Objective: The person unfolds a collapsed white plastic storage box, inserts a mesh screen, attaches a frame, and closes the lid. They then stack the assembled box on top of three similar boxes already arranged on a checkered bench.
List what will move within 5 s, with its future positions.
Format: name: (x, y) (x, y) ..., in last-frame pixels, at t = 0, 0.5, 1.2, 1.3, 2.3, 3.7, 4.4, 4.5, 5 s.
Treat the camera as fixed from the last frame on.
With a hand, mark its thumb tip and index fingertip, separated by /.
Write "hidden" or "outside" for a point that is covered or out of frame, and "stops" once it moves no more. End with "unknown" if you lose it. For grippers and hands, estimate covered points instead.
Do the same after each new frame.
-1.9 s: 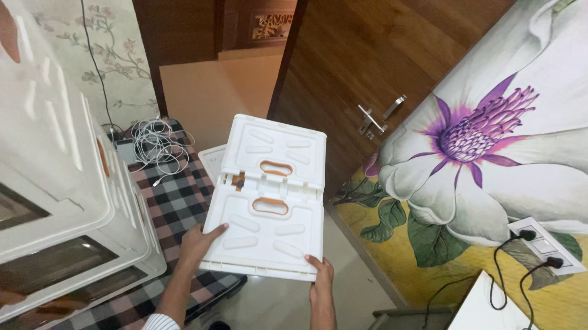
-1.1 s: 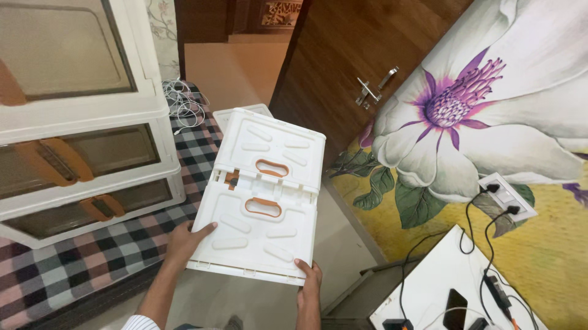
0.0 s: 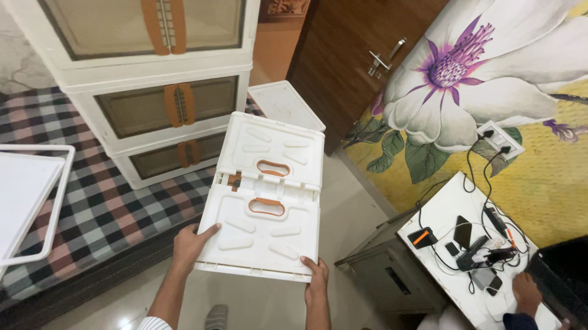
white collapsible storage box: (267, 192) (234, 243) (78, 256) (60, 259) outside outside outside outside outside
left hand: (218, 228)/(205, 231) (179, 299)/(166, 299) outside outside outside (14, 193)/(30, 200) outside outside outside
right hand: (303, 258)/(306, 253) (284, 307)/(286, 296) (172, 289)/(182, 280) (156, 289)/(166, 277) (53, 221)/(70, 217) (34, 180)/(67, 174) outside/(30, 187) outside/(29, 189) outside/(28, 192)

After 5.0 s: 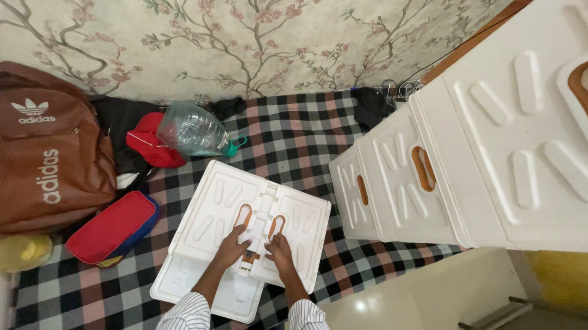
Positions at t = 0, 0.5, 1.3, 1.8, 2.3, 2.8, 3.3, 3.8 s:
white collapsible storage box: (254, 225) (255, 233) (271, 244) (274, 260) (277, 267) (274, 257) (268, 252) (268, 249)
left hand: (251, 239)/(243, 223) (252, 241)/(242, 235) (236, 257)/(220, 235) (180, 271)/(169, 261) (215, 289)/(209, 275) (224, 281)/(187, 275) (221, 272)/(218, 268) (207, 268)/(208, 277)
right hand: (265, 242)/(276, 232) (263, 245)/(275, 239) (312, 259)/(325, 241) (368, 280)/(365, 267) (343, 281)/(364, 271) (329, 283)/(343, 269) (316, 275)/(320, 272) (326, 268)/(317, 273)

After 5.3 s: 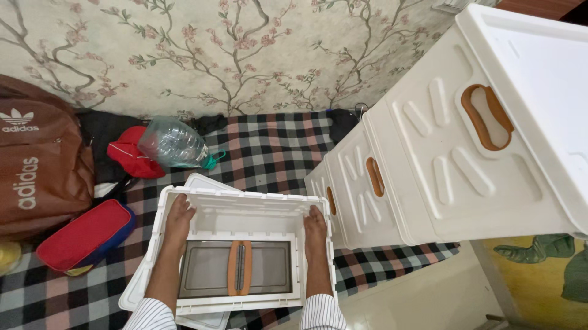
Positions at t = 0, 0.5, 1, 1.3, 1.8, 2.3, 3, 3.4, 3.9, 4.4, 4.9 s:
white collapsible storage box: (243, 248) (241, 249) (240, 250) (239, 248) (239, 250) (238, 255) (245, 254) (244, 257) (247, 230) stops
left hand: (193, 209)/(184, 193) (193, 212)/(177, 192) (193, 216)/(182, 202) (192, 217)/(183, 201) (198, 234)/(200, 224) (232, 254)/(229, 246) (239, 260)/(236, 250) (231, 263)/(229, 250) (229, 271)/(227, 258) (236, 298)/(230, 291) (239, 316)/(236, 308)
right hand: (308, 216)/(313, 206) (314, 220)/(326, 212) (311, 222)/(322, 213) (310, 223)/(322, 211) (281, 232)/(280, 226) (249, 250)/(248, 244) (256, 254)/(256, 245) (273, 257)/(272, 251) (278, 265)/(276, 257) (283, 291)/(287, 285) (274, 309)/(273, 303)

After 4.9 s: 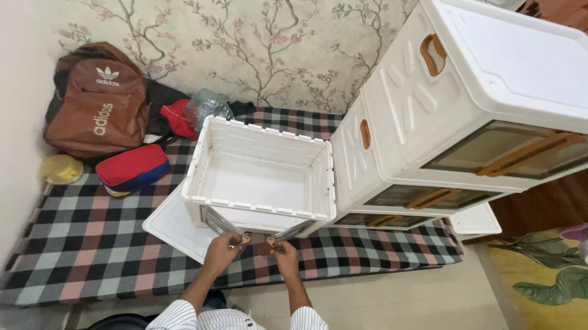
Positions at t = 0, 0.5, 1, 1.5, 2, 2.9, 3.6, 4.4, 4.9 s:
left hand: (241, 244)/(239, 238) (215, 203)/(212, 198) (212, 199)/(206, 185) (210, 202)/(205, 200) (206, 210)/(196, 198) (208, 212)/(188, 193) (205, 219)/(182, 199) (209, 224)/(185, 206) (212, 225)/(189, 200)
right hand: (271, 249)/(271, 244) (296, 229)/(295, 227) (326, 224)/(333, 218) (326, 219)/(339, 219) (322, 218)/(335, 220) (321, 222)/(332, 212) (320, 223)/(333, 212) (290, 214)/(296, 201) (319, 221)/(335, 213)

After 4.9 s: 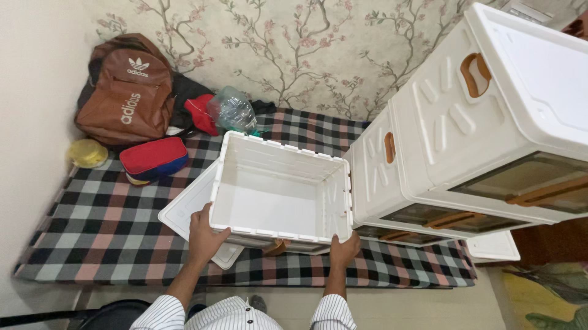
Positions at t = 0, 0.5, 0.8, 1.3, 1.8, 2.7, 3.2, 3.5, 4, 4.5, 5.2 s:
white plastic lid: (189, 209) (189, 209) (189, 209) (189, 209) (189, 209) (192, 198) (188, 195) (181, 189) (155, 189) (126, 149) (158, 172)
white rectangular plastic frame: (186, 207) (186, 207) (186, 207) (186, 207) (186, 207) (184, 187) (179, 184) (171, 179) (141, 178) (100, 136) (135, 158)
left hand: (229, 230)/(210, 202) (234, 227)/(211, 201) (234, 227)/(212, 200) (209, 235)/(213, 202) (194, 228)/(201, 211) (178, 217)/(175, 220) (166, 211)/(165, 211) (164, 204)/(158, 198) (124, 198)/(116, 191) (120, 182)/(109, 173) (150, 216)/(148, 201)
right hand: (336, 235)/(353, 229) (334, 236)/(352, 232) (328, 235)/(344, 230) (232, 219)/(233, 204) (206, 223)/(207, 209) (200, 222)/(202, 216) (203, 218)/(205, 212) (212, 207)/(218, 200) (218, 208)/(226, 204) (203, 210)/(209, 204) (203, 218)/(207, 209)

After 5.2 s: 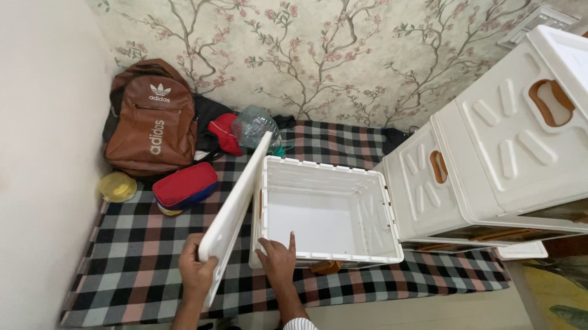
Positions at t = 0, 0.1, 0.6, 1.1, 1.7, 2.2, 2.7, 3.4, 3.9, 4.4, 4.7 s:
white plastic lid: (231, 215) (238, 216) (232, 212) (215, 202) (241, 220) (248, 238) (243, 236) (245, 209) stops
white rectangular plastic frame: (233, 215) (240, 216) (233, 212) (215, 202) (242, 220) (249, 237) (245, 235) (246, 209) (244, 205) (250, 205) (254, 215)
left hand: (215, 256)/(211, 240) (219, 257)/(216, 244) (210, 255)/(204, 240) (188, 245)/(176, 228) (234, 237)/(227, 229) (243, 266)/(236, 255) (234, 274)/(235, 266) (226, 272)/(227, 264) (222, 270)/(224, 262) (229, 269)/(228, 261) (221, 265)/(222, 258)
right hand: (258, 249)/(262, 239) (257, 257)/(260, 240) (263, 259)/(272, 237) (272, 255)/(281, 240) (238, 255)/(232, 248) (245, 269)/(242, 266) (238, 267)/(236, 270) (230, 268)/(228, 269) (228, 260)/(223, 264) (236, 257)/(234, 260) (246, 258)/(244, 264)

